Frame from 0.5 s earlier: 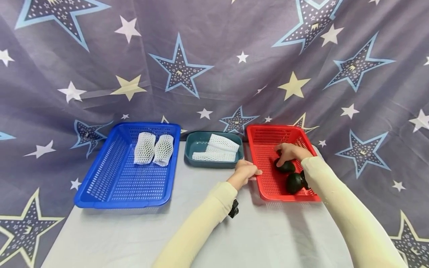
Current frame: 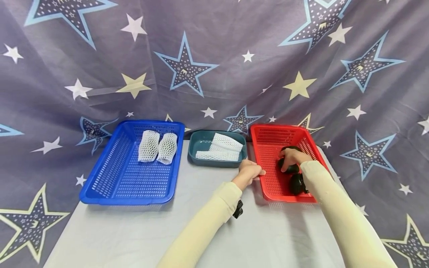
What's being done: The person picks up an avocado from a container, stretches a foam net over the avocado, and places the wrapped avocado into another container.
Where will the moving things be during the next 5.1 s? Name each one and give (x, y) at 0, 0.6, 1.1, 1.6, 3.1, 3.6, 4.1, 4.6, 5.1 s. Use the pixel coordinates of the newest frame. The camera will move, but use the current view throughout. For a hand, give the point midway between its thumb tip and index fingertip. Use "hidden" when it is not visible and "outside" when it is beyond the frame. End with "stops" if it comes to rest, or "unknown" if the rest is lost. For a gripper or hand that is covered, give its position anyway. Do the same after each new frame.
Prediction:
dark green avocado: (289, 166) (286, 165) (285, 165) (282, 158) (233, 145) (223, 150) (222, 156) (220, 166) (219, 173)
left hand: (256, 171) (256, 171) (256, 171) (256, 172) (220, 142) (212, 147) (211, 153) (208, 161) (207, 170)
right hand: (274, 163) (275, 165) (276, 166) (271, 158) (232, 141) (224, 146) (223, 153) (222, 162) (220, 170)

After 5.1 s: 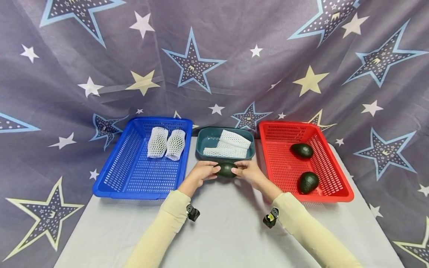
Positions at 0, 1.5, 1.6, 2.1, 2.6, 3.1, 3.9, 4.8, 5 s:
white foam net sleeve: (225, 153) (225, 153) (225, 153) (225, 153) (225, 153) (213, 149) (214, 137) (220, 138) (225, 141)
left hand: (214, 167) (215, 172) (214, 172) (214, 172) (214, 171) (214, 171) (210, 167) (219, 155) (221, 158)
right hand: (227, 167) (226, 170) (227, 168) (225, 145) (221, 149) (223, 151) (228, 142) (230, 156) (230, 158)

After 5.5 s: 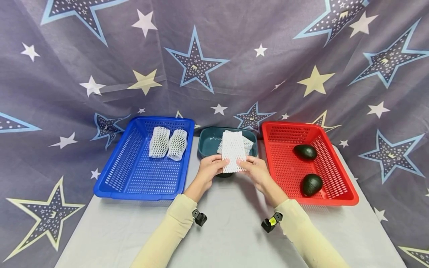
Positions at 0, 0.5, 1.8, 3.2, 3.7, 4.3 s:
white foam net sleeve: (233, 152) (230, 152) (233, 162) (231, 166) (227, 170) (224, 166)
left hand: (223, 159) (220, 158) (224, 162) (215, 160) (210, 164) (209, 167)
right hand: (232, 160) (230, 158) (232, 160) (233, 165) (229, 170) (228, 165)

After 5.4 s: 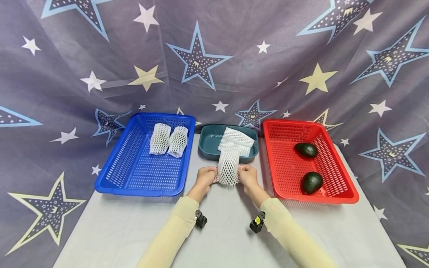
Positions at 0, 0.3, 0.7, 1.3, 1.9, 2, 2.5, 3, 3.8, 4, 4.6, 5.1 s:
dark green avocado: (228, 171) (228, 170) (229, 168) (228, 168) (227, 168) (228, 166) (229, 163) (231, 151) (229, 149) (226, 148) (199, 140) (167, 130)
white foam net sleeve: (229, 167) (229, 166) (230, 166) (229, 166) (228, 167) (228, 166) (229, 164) (231, 151) (229, 149) (226, 148) (199, 141) (167, 130)
left hand: (213, 170) (213, 169) (213, 169) (212, 169) (215, 166) (216, 167) (216, 167) (219, 156) (220, 154) (216, 150) (197, 144) (165, 132)
right hand: (231, 168) (232, 168) (233, 170) (232, 171) (228, 169) (227, 170) (226, 168) (230, 157) (229, 155) (225, 154) (202, 149) (187, 157)

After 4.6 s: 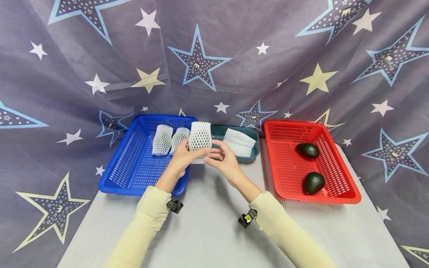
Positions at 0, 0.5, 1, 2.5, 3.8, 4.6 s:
dark green avocado: (200, 141) (169, 131) (146, 125) (148, 136) (147, 138) hidden
white foam net sleeve: (200, 141) (169, 131) (146, 126) (148, 136) (147, 138) hidden
left hand: (198, 145) (166, 133) (142, 128) (139, 136) (137, 142) unknown
right hand: (203, 150) (188, 158) (182, 164) stops

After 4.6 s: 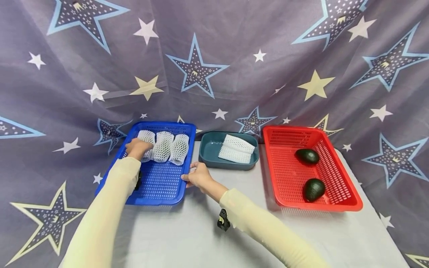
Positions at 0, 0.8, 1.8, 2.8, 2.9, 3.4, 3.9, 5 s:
right hand: (180, 173) (203, 150) (284, 166) (297, 184) (299, 185) (304, 191) (305, 192) (303, 184)

